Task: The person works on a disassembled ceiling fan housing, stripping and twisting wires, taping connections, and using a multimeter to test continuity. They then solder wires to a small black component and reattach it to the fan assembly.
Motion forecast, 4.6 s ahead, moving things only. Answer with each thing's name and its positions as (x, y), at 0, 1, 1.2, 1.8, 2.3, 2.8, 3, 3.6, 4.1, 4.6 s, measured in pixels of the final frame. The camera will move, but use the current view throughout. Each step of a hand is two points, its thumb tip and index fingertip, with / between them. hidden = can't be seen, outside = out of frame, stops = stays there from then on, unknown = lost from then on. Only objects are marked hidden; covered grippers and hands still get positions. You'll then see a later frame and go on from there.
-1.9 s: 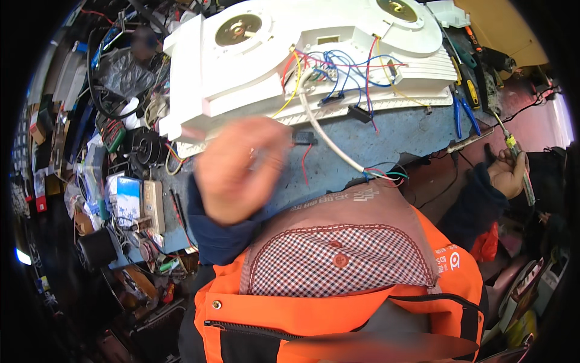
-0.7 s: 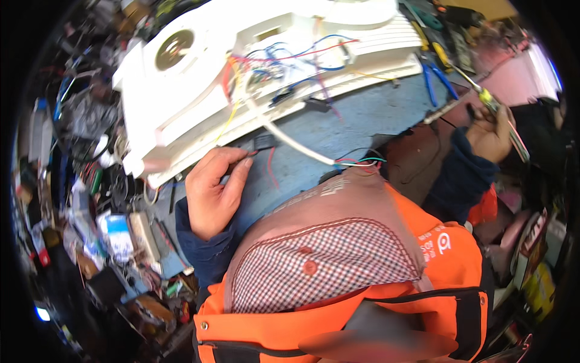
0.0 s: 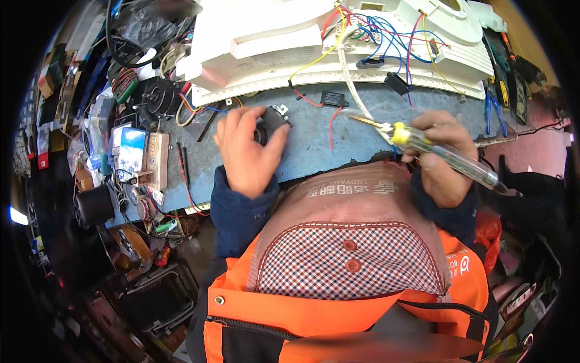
soldering iron with clear handle and yellow collar: (417, 142) (389, 150) (391, 150) (394, 148) (392, 149) (400, 146) (389, 147) (371, 137) (367, 138) (363, 137)
black capacitor with metal mounting tab: (274, 118) (312, 133) (311, 133) (311, 133) (310, 133) (300, 129) (300, 128) (305, 132) stops
left hand: (283, 131)/(266, 109) (318, 148)/(303, 129) (317, 147)/(303, 130) (317, 146)/(303, 130) (316, 147)/(302, 129) (307, 141)/(291, 123) (307, 141)/(292, 123) (311, 145)/(296, 126) stops
right hand: (428, 157)/(430, 131) (391, 153)/(391, 140) (392, 153)/(392, 141) (394, 153)/(395, 140) (393, 153)/(394, 140) (405, 153)/(409, 137) (391, 152)/(394, 137) (368, 145)/(371, 126) (365, 145)/(367, 129) (362, 146)/(365, 130)

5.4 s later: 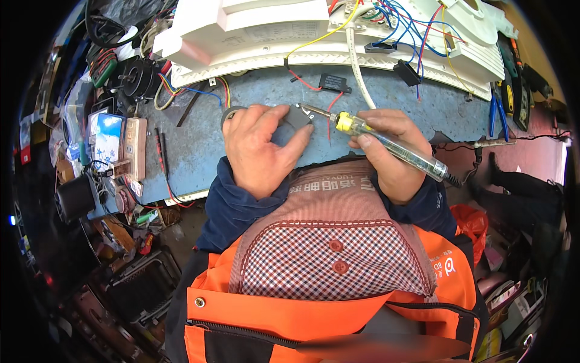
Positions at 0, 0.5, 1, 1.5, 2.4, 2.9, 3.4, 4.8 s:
soldering iron with clear handle and yellow collar: (364, 130) (366, 131) (372, 133) (372, 132) (379, 133) (384, 137) (392, 137) (330, 124)
black capacitor with metal mounting tab: (297, 118) (298, 119) (299, 118) (298, 120) (301, 123) (298, 128) (308, 137) (321, 133)
left hand: (304, 132)/(287, 113) (305, 132)/(288, 113) (305, 132)/(288, 113) (305, 135)/(288, 114) (278, 118)/(284, 106) (282, 118)/(298, 109) (287, 128)/(297, 116) (275, 128)/(287, 109)
right hand: (360, 142)/(368, 124) (361, 143)/(371, 124) (365, 144)/(373, 125) (368, 141)/(374, 125) (379, 139)/(384, 124) (384, 143)/(388, 127) (382, 154)/(400, 135) (329, 156)/(319, 142)

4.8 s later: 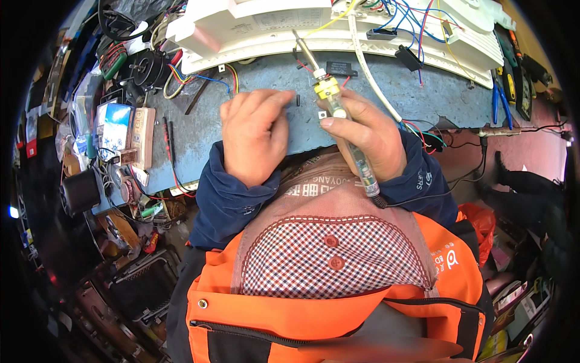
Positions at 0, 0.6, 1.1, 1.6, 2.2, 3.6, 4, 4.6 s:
soldering iron with clear handle and yellow collar: (333, 105) (408, 152) (393, 145) stops
black capacitor with metal mounting tab: (325, 120) (316, 110) (315, 108) (316, 108) (321, 108) stops
left hand: (280, 115)/(292, 95) (313, 125)/(315, 101) (313, 122)/(309, 103) (312, 120)/(309, 100) (313, 120)/(318, 108) (311, 119)/(320, 109) (311, 119)/(320, 108) (315, 124)/(321, 112)
right hand: (333, 139)/(322, 121) (412, 164)/(416, 137) (399, 152)/(396, 133) stops

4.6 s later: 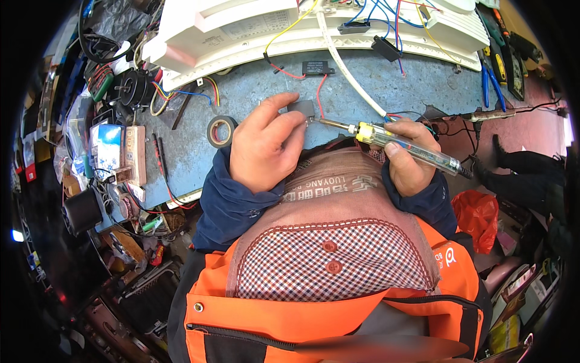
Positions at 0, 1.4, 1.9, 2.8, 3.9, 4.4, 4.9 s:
soldering iron with clear handle and yellow collar: (384, 138) (384, 139) (381, 137) (383, 135) (373, 128) (381, 127) (388, 125)
black capacitor with metal mounting tab: (302, 109) (299, 109) (300, 110) (299, 109) (213, 106) (206, 109) (206, 109)
left hand: (298, 127)/(302, 115) (272, 123)/(282, 95) (291, 126)/(295, 104) (293, 127)/(294, 106) (222, 120)/(208, 111) (273, 124)/(272, 111) (271, 123)/(277, 106)
right hand: (386, 146)/(384, 126) (388, 146)/(385, 126) (385, 143)/(383, 124) (385, 143)/(382, 123) (378, 137)/(376, 115) (387, 135)/(384, 113) (396, 132)/(391, 110)

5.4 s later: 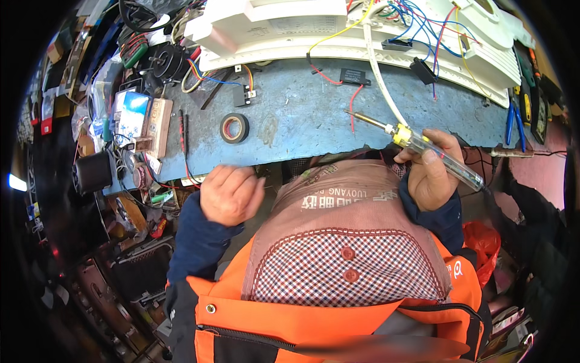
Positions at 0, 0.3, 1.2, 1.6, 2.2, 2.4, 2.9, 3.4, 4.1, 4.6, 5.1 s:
soldering iron with clear handle and yellow collar: (418, 143) (415, 149) (518, 161) (565, 173) (554, 171) (521, 150) (437, 111) (436, 112) (440, 111) (438, 114) (445, 113)
black capacitor with metal mounting tab: (241, 95) (241, 95) (241, 95) (234, 100) (356, 104) (353, 108) stops
left hand: (260, 182)/(255, 180) (253, 169)/(253, 158) (206, 121)/(200, 104) (228, 111)/(226, 88) (345, 129)/(346, 96) (346, 122)/(350, 98) (348, 115)/(355, 98) stops
right hand: (427, 155)/(425, 130) (432, 157)/(428, 129) (489, 161)/(492, 141) (563, 170)/(564, 166) (553, 171)/(553, 165) (522, 168)/(527, 145) (438, 131)/(435, 111) (435, 135)/(434, 115) (438, 137)/(439, 117) (436, 138)/(436, 118) (441, 138)/(442, 119)

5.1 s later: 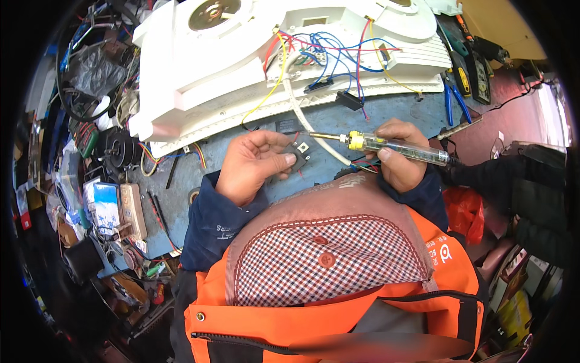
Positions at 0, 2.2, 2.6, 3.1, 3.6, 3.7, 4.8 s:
soldering iron with clear handle and yellow collar: (374, 143) (516, 72) (518, 68) stops
black capacitor with metal mounting tab: (295, 156) (352, 132) stops
black capacitor with blue wires: (319, 85) (321, 85) (318, 99) (303, 112) (326, 114) (325, 113) (327, 107)
left hand: (290, 158)/(293, 142) (307, 103)/(304, 89) (304, 104)/(297, 95) (293, 113)/(289, 86) (318, 125)/(315, 103) (317, 124)/(313, 105) (313, 121)/(311, 104)
right hand: (382, 152)/(378, 134) (513, 68)/(509, 68) (359, 95)/(359, 86) (355, 83)/(361, 88) (343, 88)/(338, 73) (349, 85)/(345, 71) (375, 97)/(384, 86)

